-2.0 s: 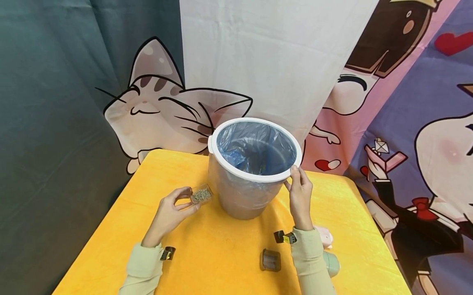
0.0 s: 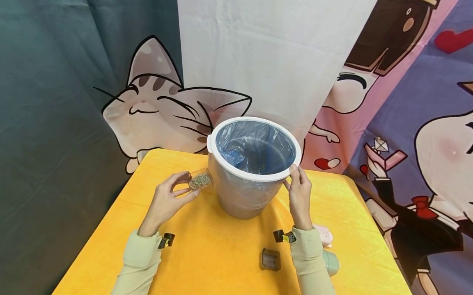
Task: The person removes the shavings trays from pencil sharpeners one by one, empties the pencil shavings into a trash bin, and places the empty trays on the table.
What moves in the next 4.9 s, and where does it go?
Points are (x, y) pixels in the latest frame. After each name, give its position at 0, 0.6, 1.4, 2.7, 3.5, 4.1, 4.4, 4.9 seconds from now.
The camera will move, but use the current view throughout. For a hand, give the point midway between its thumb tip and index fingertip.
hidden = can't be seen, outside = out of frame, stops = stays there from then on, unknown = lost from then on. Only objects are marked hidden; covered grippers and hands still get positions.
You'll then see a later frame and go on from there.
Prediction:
clear plastic shavings tray: (200, 179) (199, 173) (200, 168) (209, 155) (216, 151) (218, 149) (220, 149) (222, 149)
left hand: (192, 183) (191, 177) (192, 172) (200, 160) (208, 154) (216, 153) stops

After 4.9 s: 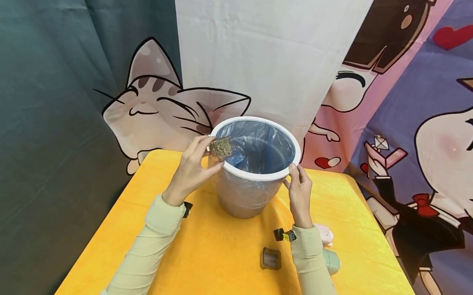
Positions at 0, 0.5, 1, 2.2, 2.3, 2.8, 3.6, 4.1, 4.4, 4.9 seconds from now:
clear plastic shavings tray: (221, 148) (224, 148) (226, 148) (227, 145) (228, 145) (231, 146) (237, 146) stops
left hand: (218, 151) (222, 150) (224, 149) (227, 146) (228, 147) (230, 146) (237, 144) stops

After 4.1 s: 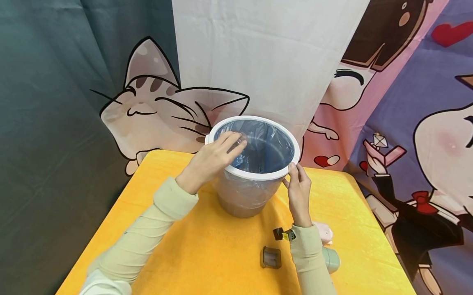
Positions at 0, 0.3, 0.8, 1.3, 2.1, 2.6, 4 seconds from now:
left hand: (237, 144) (236, 145) (236, 145) (229, 144) (231, 145) (231, 145) (221, 141)

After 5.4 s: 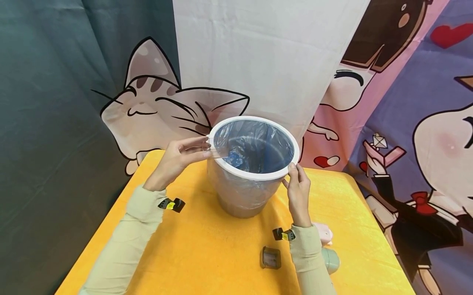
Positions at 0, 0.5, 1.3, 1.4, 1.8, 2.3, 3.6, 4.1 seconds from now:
clear plastic shavings tray: (217, 147) (206, 151) (196, 162) (195, 163) (190, 169) (193, 182) (203, 210) (212, 221)
left hand: (207, 145) (196, 150) (185, 160) (183, 162) (180, 170) (183, 182) (196, 210) (204, 222)

